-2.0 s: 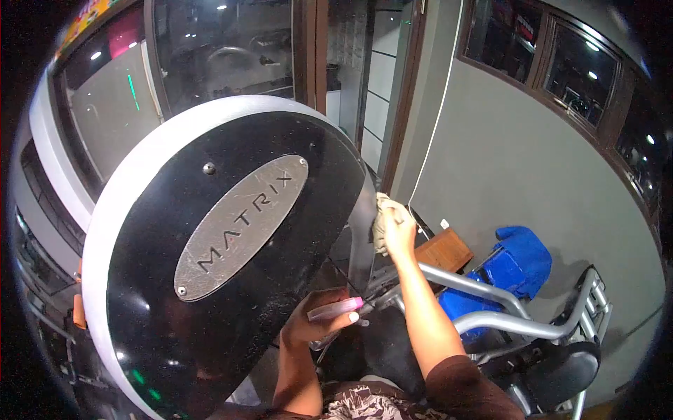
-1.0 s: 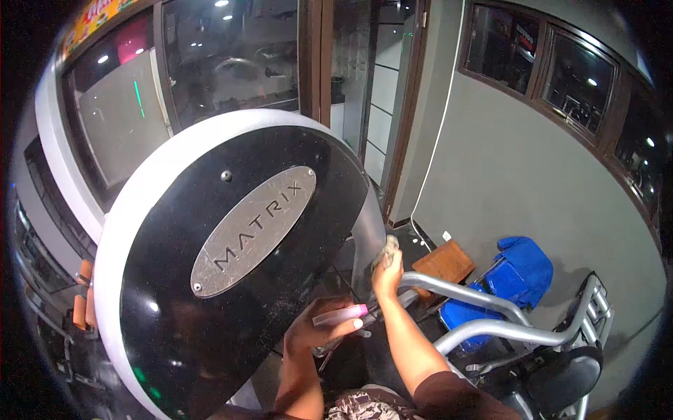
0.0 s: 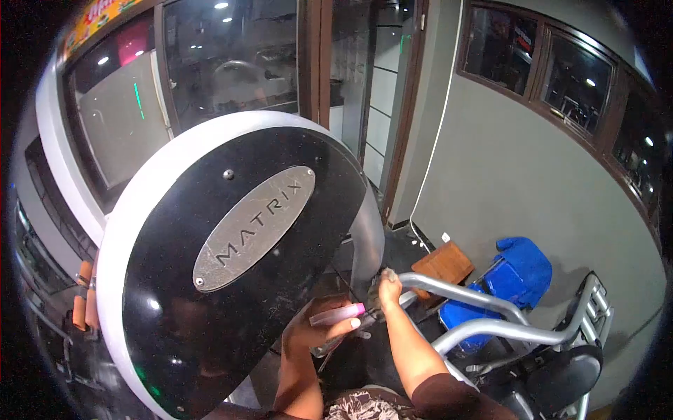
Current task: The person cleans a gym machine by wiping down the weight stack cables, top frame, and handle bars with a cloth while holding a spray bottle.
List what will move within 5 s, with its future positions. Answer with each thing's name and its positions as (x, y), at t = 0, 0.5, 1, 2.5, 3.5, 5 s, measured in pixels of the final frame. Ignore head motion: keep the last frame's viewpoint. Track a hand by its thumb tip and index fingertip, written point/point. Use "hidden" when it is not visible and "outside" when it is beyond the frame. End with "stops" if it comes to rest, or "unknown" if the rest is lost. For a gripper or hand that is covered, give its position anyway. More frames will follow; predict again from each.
beige cloth: (381, 280) (384, 251) (382, 205) (383, 263) (379, 240) (352, 272)
left hand: (358, 322)/(356, 314) (358, 323)/(355, 310) (355, 320)/(350, 312) (365, 323)/(360, 320) (361, 325)/(357, 318) (346, 323)/(340, 311)
right hand: (383, 268)/(383, 267) (379, 251)/(383, 240) (377, 190)/(371, 186) (385, 248)/(384, 247) (378, 244)/(383, 231) (354, 281)/(350, 269)

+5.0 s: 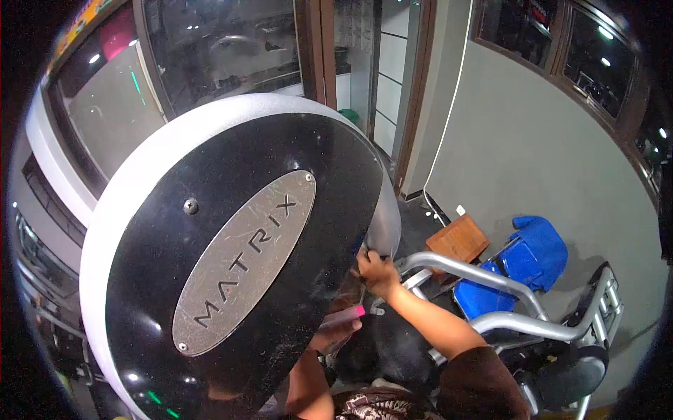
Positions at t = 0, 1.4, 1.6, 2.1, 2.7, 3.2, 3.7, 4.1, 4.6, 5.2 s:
beige cloth: (364, 259) (380, 287) (380, 272) (403, 237) (413, 247) (397, 283) (408, 246) (472, 307) (499, 352) (489, 363)
spray bottle with pink nozzle: (342, 320) (345, 325) (346, 326) (353, 330) (369, 337) (362, 333) (368, 338) (400, 359) (414, 369) (420, 411)
left hand: (357, 327)/(351, 313) (370, 325)/(362, 318) (369, 326)/(364, 320) (376, 333)/(372, 322) (392, 339)/(388, 333) (385, 338)/(381, 331) (389, 339)/(387, 332) (420, 362)/(418, 356) (431, 372)/(429, 367) (435, 411)/(433, 407)
right hand: (366, 269)/(362, 255) (379, 276)/(386, 272) (392, 257)/(385, 258) (403, 243)/(403, 231) (411, 234)/(406, 225) (400, 266)/(397, 264) (411, 236)/(410, 222) (480, 292)/(477, 281) (494, 349)/(501, 330) (488, 354)/(493, 340)

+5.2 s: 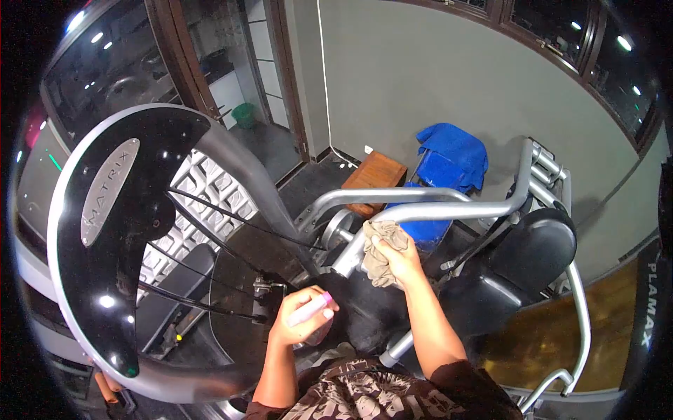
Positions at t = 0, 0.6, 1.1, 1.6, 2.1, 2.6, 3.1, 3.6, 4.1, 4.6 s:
beige cloth: (384, 252) (447, 323) (438, 354) (413, 350) (397, 359) (393, 375) (404, 381) (417, 373) (407, 372) (414, 360)
spray bottle with pink nozzle: (312, 315) (370, 382) (366, 386) (350, 395) (340, 399) (323, 398) (318, 402) (322, 403) (317, 403) (312, 405)
left hand: (331, 313)/(327, 309) (387, 378)/(378, 379) (382, 384)/(373, 385) (366, 394)/(357, 393) (356, 400)/(348, 399) (340, 397)/(334, 397) (335, 400)/(327, 401) (338, 401)/(332, 402) (332, 399)/(327, 398) (328, 402)/(323, 400)
right hand: (374, 241)/(376, 227) (438, 316)/(438, 306) (434, 342)/(435, 336) (408, 352)/(416, 341) (395, 369)/(392, 355) (393, 383)/(388, 372) (400, 381)/(398, 373) (416, 372)/(418, 364) (402, 372)/(404, 361) (410, 363)/(409, 351)

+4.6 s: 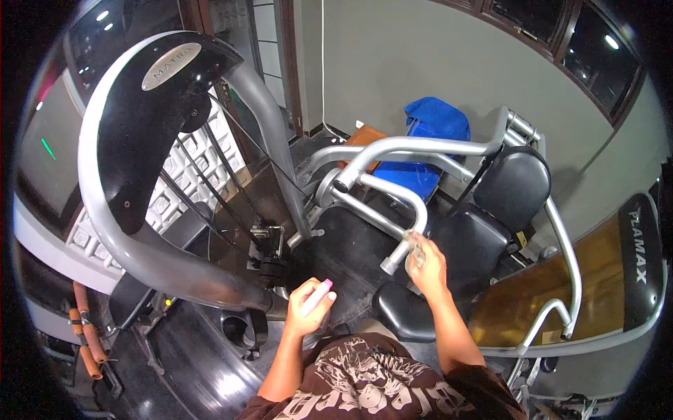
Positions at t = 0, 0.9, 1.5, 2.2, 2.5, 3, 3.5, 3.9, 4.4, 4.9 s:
beige cloth: (414, 251) (413, 245) (404, 243) (415, 244) (393, 264) (406, 250) (424, 236) (424, 234) (418, 230) (443, 252)
spray bottle with pink nozzle: (317, 300) (317, 296) (319, 295) (314, 300) (316, 300) (312, 302) (332, 300) (343, 303) (364, 315) (410, 308)
left hand: (334, 295)/(328, 294) (334, 292)/(327, 294) (337, 291)/(330, 292) (332, 297)/(326, 296) (334, 298)/(329, 296) (330, 298)/(324, 295) (349, 295)/(343, 293) (360, 297)/(355, 295) (382, 306)/(375, 308) (420, 298)/(415, 299)
right hand: (411, 256)/(409, 241) (411, 242)/(404, 233) (402, 250)/(400, 241) (413, 240)/(408, 227) (397, 264)/(390, 252) (409, 250)/(401, 240) (420, 237)/(413, 223) (423, 240)/(417, 220) (415, 240)/(412, 222) (442, 242)/(439, 228)

